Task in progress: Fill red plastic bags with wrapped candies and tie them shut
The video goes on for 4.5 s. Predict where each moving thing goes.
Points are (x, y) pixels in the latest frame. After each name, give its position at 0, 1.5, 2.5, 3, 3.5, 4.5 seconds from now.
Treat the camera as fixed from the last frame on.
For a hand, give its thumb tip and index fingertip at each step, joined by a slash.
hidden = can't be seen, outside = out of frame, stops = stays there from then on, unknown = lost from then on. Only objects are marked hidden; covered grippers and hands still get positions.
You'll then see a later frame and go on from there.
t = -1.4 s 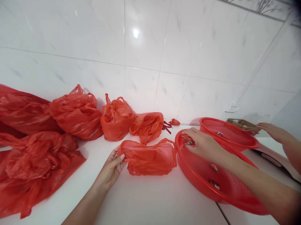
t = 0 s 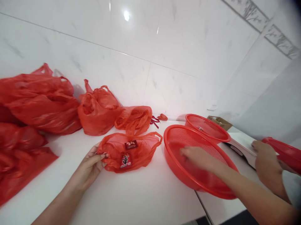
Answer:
red plastic bag: (128, 153) (136, 138) (138, 170) (134, 147) (136, 148) (136, 151)
handful of red wrapped candies: (128, 154) hidden (137, 172) hidden hidden hidden
left hand: (107, 155)/(106, 144) (104, 111)/(100, 102) (89, 192)/(92, 157) (123, 137)/(124, 132) (125, 136)/(131, 138) (124, 137)/(128, 142)

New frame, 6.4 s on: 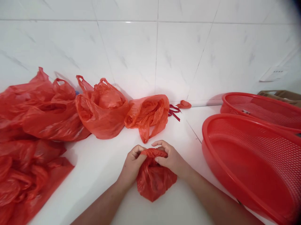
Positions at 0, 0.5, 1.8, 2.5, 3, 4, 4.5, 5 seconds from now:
red plastic bag: (155, 175) (159, 175) (168, 167) (75, 167) (74, 163) (64, 173) stops
red plastic bag: hidden hidden hidden hidden hidden (151, 110) (159, 109) (164, 152)
red plastic bag stuffed with spare bags: (148, 115) (148, 115) (148, 115) (148, 115) (148, 115) (148, 111) (148, 110) (153, 108)
left hand: (149, 153)/(145, 157) (152, 163)/(156, 164) (156, 183)/(162, 170) (70, 198)/(75, 179) (70, 180)/(77, 175) (148, 113)/(147, 109) (153, 121)/(155, 120) (155, 169)/(156, 174)
right hand: (157, 159)/(152, 148) (163, 151)/(156, 147) (166, 143)/(164, 140) (166, 146)/(163, 144) (167, 147)/(163, 146) (152, 135)/(153, 119) (151, 126)/(152, 119) (153, 123)/(155, 118)

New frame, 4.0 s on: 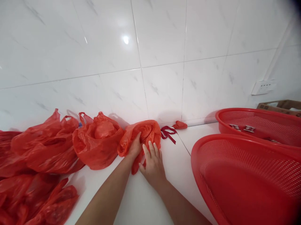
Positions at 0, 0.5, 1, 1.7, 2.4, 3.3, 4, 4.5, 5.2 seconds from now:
red plastic bag: (145, 135) (150, 134) (152, 185) (127, 176) (88, 177) (97, 194) (119, 203) (117, 212) (144, 197)
red plastic bag stuffed with spare bags: (139, 137) (140, 136) (145, 133) (148, 135) (153, 131) stops
crumpled red plastic bag: hidden hidden hidden (143, 163) (134, 161) (136, 152) (135, 156) stops
left hand: (142, 138)/(141, 134) (144, 147)/(147, 146) (139, 208)/(139, 216) (131, 200)/(127, 184) (92, 188)/(98, 186) (93, 200)/(99, 192) (100, 196)/(107, 188) (106, 184)/(104, 172) (115, 217)/(119, 217)
right hand: (143, 163)/(144, 145) (144, 152)/(146, 144) (145, 149)/(148, 143) (156, 153)/(154, 149) (147, 162)/(146, 156) (148, 152)/(146, 148) (143, 151)/(144, 149) (139, 198)/(132, 183) (166, 162)/(167, 165)

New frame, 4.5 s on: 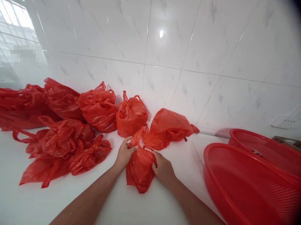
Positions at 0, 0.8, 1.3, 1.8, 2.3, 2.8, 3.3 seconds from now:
red plastic bag: (141, 166) (163, 163) (158, 156) (168, 162) (157, 169) (160, 166) (159, 168)
left hand: (138, 145)/(134, 138) (147, 164)/(149, 166) (140, 167)/(148, 168) (156, 194)/(149, 185) (154, 175)/(152, 154) (137, 162)/(143, 151) (146, 164)/(146, 155)
right hand: (156, 164)/(152, 153) (181, 148)/(180, 152) (179, 148)/(180, 157) unknown

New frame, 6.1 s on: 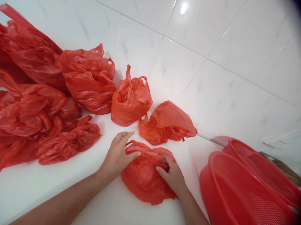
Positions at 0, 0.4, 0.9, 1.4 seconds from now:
red plastic bag: (148, 174) (150, 175) (152, 169) (148, 171)
left hand: (137, 151)/(135, 133) (134, 152)/(138, 150) (134, 145)/(134, 143) (135, 146)/(134, 143)
right hand: (159, 166)/(159, 157) (154, 172)/(153, 161) (138, 192)/(136, 170) (197, 203)/(195, 186)

